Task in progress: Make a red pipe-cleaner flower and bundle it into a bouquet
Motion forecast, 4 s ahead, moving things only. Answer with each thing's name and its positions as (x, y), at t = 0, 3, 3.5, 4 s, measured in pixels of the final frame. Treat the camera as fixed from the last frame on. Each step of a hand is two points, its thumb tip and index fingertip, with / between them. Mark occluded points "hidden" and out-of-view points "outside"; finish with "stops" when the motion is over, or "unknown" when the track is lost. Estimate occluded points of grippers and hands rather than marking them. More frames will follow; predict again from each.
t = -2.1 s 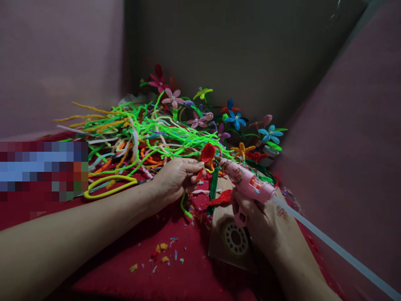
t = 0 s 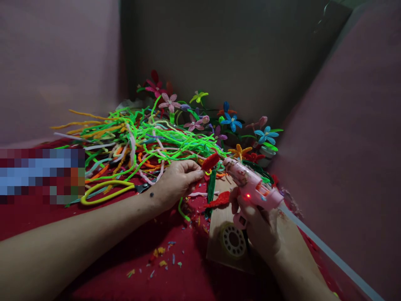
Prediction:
pink hot glue gun: (252, 187) hidden (241, 195) (239, 196)

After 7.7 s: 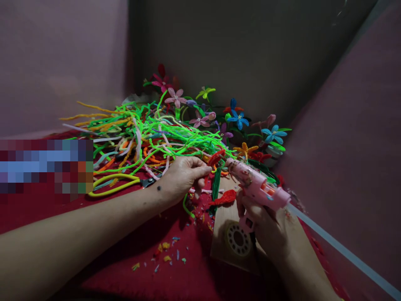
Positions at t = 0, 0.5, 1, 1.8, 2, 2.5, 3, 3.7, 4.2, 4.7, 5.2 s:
red pipe-cleaner petal: (216, 158) (216, 155) (216, 154) (218, 157) (217, 157) (218, 157) (218, 156) (216, 154) (214, 153) (211, 153) (210, 150)
pink hot glue gun: (256, 187) (251, 187) (249, 187) (260, 184) (263, 182) (275, 175) (281, 209) (290, 209) (301, 226) stops
red pipe-cleaner petal: (227, 197) (227, 197) (227, 197) (227, 197) (227, 197) (227, 197) (227, 197) (227, 197) (241, 186) (229, 172) (221, 159)
left hand: (212, 169)/(207, 174) (213, 166)/(207, 172) (212, 166)/(208, 170) (213, 169)/(207, 173) (214, 170)/(208, 174) (213, 169)/(208, 174) (216, 170)/(208, 174) (214, 167)/(207, 170) (213, 167)/(207, 172) (210, 164)/(205, 172) (208, 161)/(205, 169)
right hand: (242, 198)/(242, 206) (242, 200)/(244, 209) (239, 198)/(246, 212) (249, 195)/(249, 209) (250, 193)/(248, 204) (260, 183)/(254, 187) (282, 216)/(282, 214) (281, 208)/(277, 204) (248, 183)/(245, 183) (231, 172)/(233, 173) (226, 170)/(225, 160)

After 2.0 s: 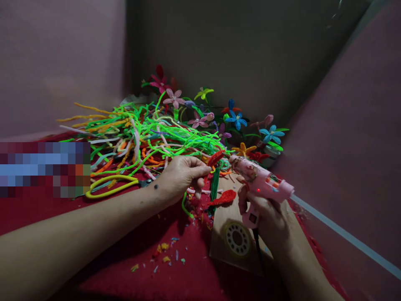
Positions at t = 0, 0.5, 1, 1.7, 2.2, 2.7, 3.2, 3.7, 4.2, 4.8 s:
red pipe-cleaner petal: (216, 158) (216, 157) (217, 156) (214, 155) (212, 154) (209, 154) (209, 150) (213, 153) (216, 152) (220, 155)
pink hot glue gun: (260, 182) (272, 175) (279, 208) (287, 208) (298, 225) stops
red pipe-cleaner petal: (226, 197) (226, 197) (226, 197) (226, 197) (239, 186) (230, 173) (222, 161) (227, 160) (233, 157) (236, 159)
left hand: (212, 170)/(206, 174) (212, 170)/(206, 174) (214, 171)/(206, 175) (212, 167)/(205, 170) (211, 168)/(205, 173) (208, 165)/(204, 173) (207, 162)/(203, 170) (212, 164)/(206, 170) (214, 166)/(207, 171) (218, 167)/(209, 171)
right hand: (248, 193)/(246, 204) (258, 183)/(252, 187) (280, 215)/(280, 214) (279, 207)/(275, 203) (246, 183)/(244, 183) (229, 172)/(231, 173) (224, 170)/(223, 160) (225, 171)/(225, 157) (227, 167)/(229, 160) (224, 169)/(228, 166)

